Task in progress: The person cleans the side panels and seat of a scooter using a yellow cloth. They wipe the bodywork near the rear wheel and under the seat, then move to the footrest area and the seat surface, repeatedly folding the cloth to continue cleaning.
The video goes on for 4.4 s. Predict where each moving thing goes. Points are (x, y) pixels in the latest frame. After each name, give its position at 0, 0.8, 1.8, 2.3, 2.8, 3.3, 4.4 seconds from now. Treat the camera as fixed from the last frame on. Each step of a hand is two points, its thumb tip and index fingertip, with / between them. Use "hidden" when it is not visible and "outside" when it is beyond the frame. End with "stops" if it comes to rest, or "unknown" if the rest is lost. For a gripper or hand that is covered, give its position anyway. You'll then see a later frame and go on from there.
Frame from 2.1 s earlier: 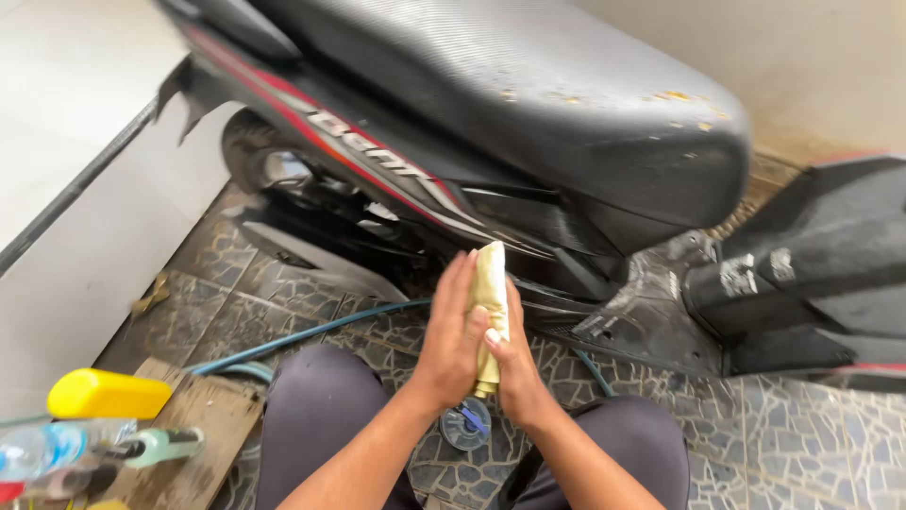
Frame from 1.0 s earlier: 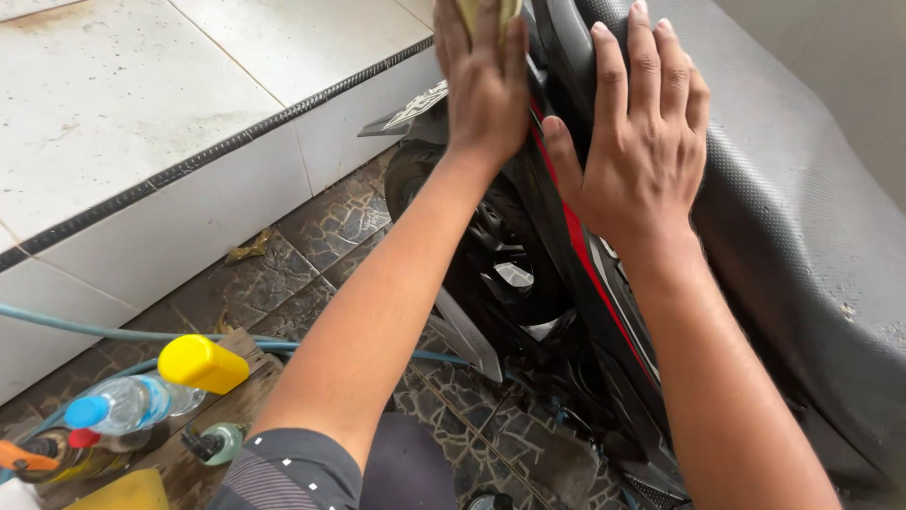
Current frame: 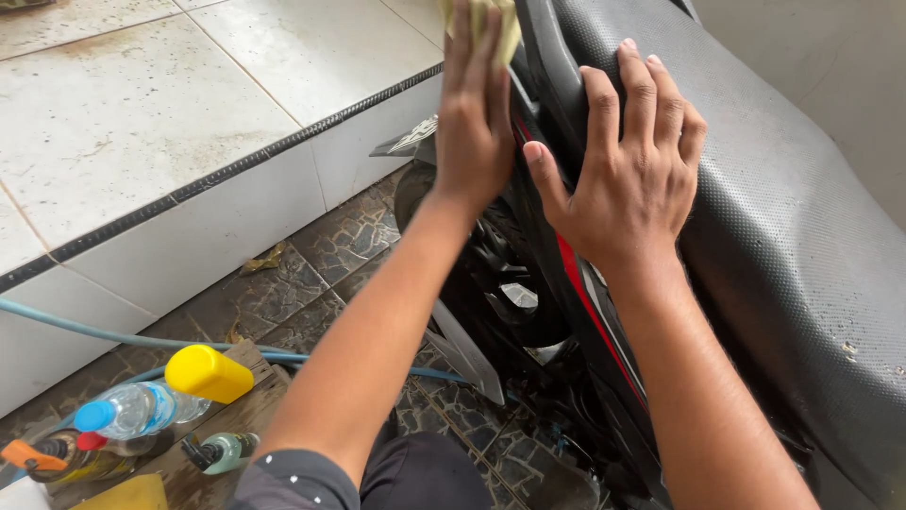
yellow cloth: (481, 25) (527, 153) (516, 125) (506, 182) (467, 161) (518, 255) (487, 175)
left hand: (503, 67)/(496, 11) (561, 200)/(550, 145) (543, 155)/(529, 106) (485, 185)/(461, 146) (458, 156)/(440, 112) (513, 255)/(511, 216) (487, 177)/(484, 140)
right hand: (532, 135)/(592, 70) (581, 126)/(610, 67) (674, 231)/(689, 164) (658, 220)/(679, 154) (655, 231)/(684, 162) (655, 230)/(683, 164) (641, 238)/(686, 166)

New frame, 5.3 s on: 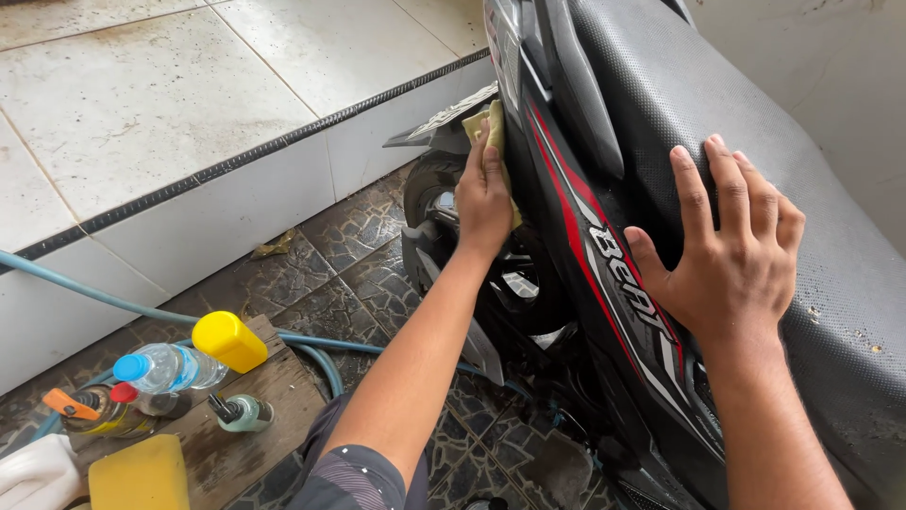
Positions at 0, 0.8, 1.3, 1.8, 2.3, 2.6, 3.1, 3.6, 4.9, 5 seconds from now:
yellow cloth: (491, 146) (539, 197) (550, 214) (509, 182) (557, 252) (503, 239) (533, 215) (576, 329) (536, 271) (531, 245)
left hand: (493, 150)/(492, 124) (553, 219)/(541, 177) (561, 241)/(557, 199) (482, 176)/(468, 136) (561, 282)/(568, 241) (479, 233)/(473, 194) (548, 249)/(541, 207) (562, 321)/(568, 293) (508, 266)/(509, 236) (511, 250)/(501, 207)
right hand: (635, 218)/(680, 151) (651, 216)/(690, 147) (644, 207)/(693, 135) (599, 263)/(634, 193) (595, 262)/(629, 193) (600, 264)/(628, 197) (595, 266)/(624, 199) (627, 248)/(630, 199) (621, 255)/(632, 202) (619, 256)/(633, 203)

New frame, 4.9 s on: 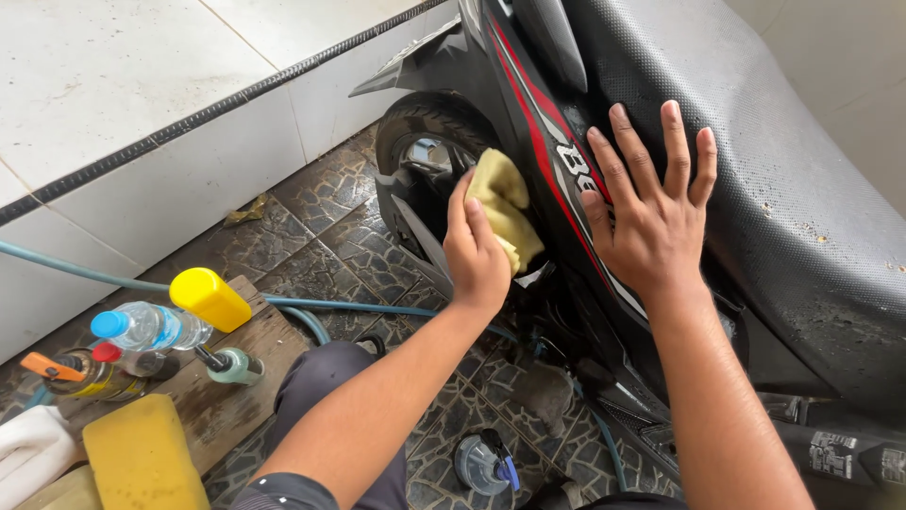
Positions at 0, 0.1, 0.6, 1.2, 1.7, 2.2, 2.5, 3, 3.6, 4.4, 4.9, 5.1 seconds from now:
yellow cloth: (503, 208) (495, 180) (478, 95) (577, 269) (539, 342) (581, 336) (567, 334) (558, 306) (514, 221) (497, 64) (534, 161) (567, 207)
left hand: (474, 204)/(474, 174) (475, 185)/(463, 141) (499, 138)/(480, 89) (578, 304)/(581, 263) (542, 319)/(557, 313) (566, 332)/(583, 332) (565, 314)/(568, 320) (562, 279)/(550, 266) (489, 177)/(507, 178) (521, 228)/(517, 171) (511, 218)/(498, 169) (506, 221)/(496, 167)
right hand: (585, 184)/(594, 128) (583, 185)/(595, 129) (571, 190)/(594, 130) (589, 189)/(605, 132) (651, 309)/(613, 280) (562, 343)/(607, 306) (560, 363)/(590, 296) (546, 323)/(604, 291) (483, 258)/(507, 193) (494, 73)/(467, 27) (548, 192)/(521, 137) (548, 246)/(550, 187)

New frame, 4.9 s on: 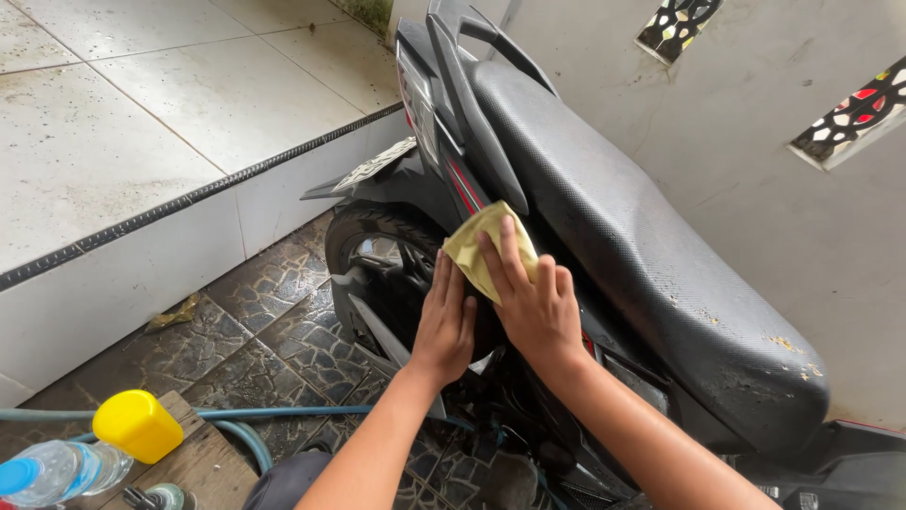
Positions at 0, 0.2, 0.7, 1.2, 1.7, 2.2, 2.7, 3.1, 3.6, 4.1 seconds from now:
yellow cloth: (490, 251) (520, 289) (549, 340) (488, 227) (552, 344) (542, 237) (526, 237) (570, 325) (520, 254) (504, 253)
left hand: (470, 298)/(457, 255) (467, 301)/(456, 255) (483, 309)/(477, 261) (481, 304)/(474, 261) (488, 313)/(474, 261) (506, 304)/(491, 249) (520, 301)/(496, 250) (523, 314)/(497, 257) (502, 303)/(481, 252) (498, 308)/(485, 255)
right hand: (502, 275)/(480, 233) (506, 322)/(505, 273) (561, 357)/(542, 328) (483, 246)/(462, 219) (563, 371)/(536, 340) (525, 271)/(530, 232) (495, 255)/(522, 208) (563, 347)/(569, 303) (514, 268)/(519, 236) (504, 261)/(517, 225)

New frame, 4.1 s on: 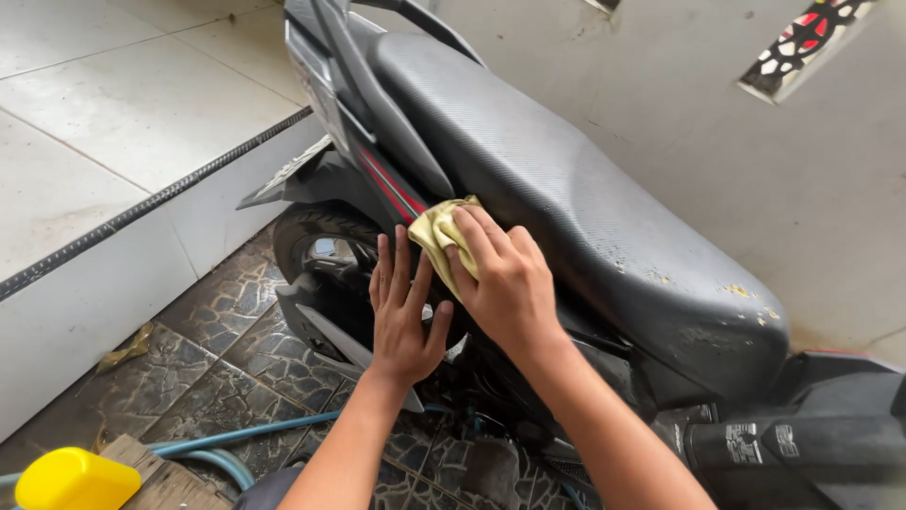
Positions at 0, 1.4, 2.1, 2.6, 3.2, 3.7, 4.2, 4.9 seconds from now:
yellow cloth: (447, 241) (478, 241) (474, 238) (494, 247) (554, 305) (590, 342) (625, 384) (556, 341)
left hand: (450, 298)/(429, 244) (469, 296)/(450, 248) (450, 280)/(453, 234) (457, 295)/(456, 238) (473, 306)/(475, 249) (508, 322)/(511, 268) (513, 319)/(522, 272) (510, 319)/(521, 271)
right hand: (449, 249)/(456, 209) (492, 236)/(495, 201) (477, 257)/(484, 206) (509, 253)/(504, 217) (562, 314)/(566, 281) (600, 355)/(605, 324) (623, 403)/(640, 365) (562, 367)/(566, 321)

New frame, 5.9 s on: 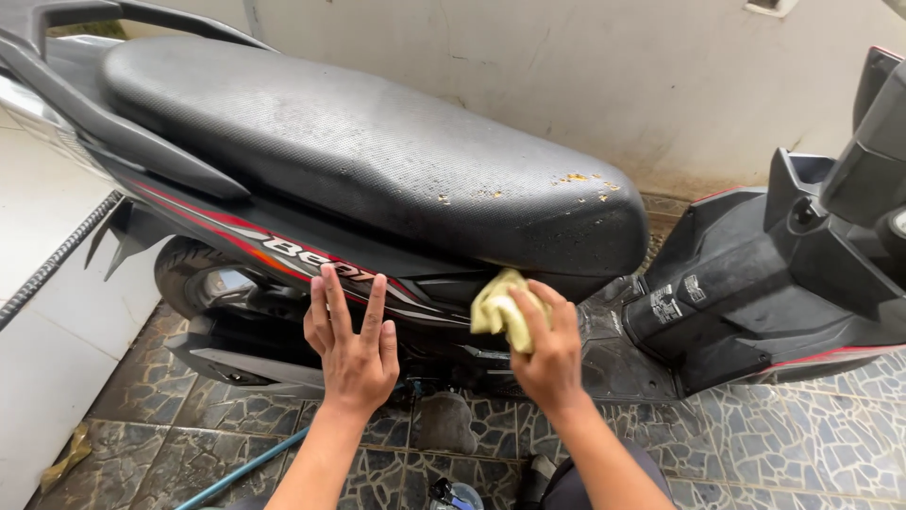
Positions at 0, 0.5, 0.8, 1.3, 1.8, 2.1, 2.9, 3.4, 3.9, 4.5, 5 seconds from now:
yellow cloth: (504, 307) (392, 283) (445, 282) (484, 309) (525, 296) (550, 307) (606, 296) (567, 300) (555, 318) (538, 311) (533, 339)
left hand: (390, 318)/(382, 274) (392, 297)/(364, 256) (397, 297)/(360, 260) (422, 302)/(415, 258) (443, 306)/(427, 259) (446, 307)/(427, 260) (466, 309)/(456, 264) (505, 316)/(519, 283) (516, 310)/(531, 285) (520, 305)/(530, 272) (518, 306)/(533, 274)
right hand: (510, 315)/(508, 289) (375, 310)/(385, 252) (455, 294)/(449, 260) (491, 319)/(489, 289) (527, 301)/(528, 279) (551, 314)/(552, 291) (607, 292)/(603, 278) (579, 291)/(579, 294) (563, 318)/(575, 309) (539, 320)/(539, 290) (541, 332)/(544, 329)

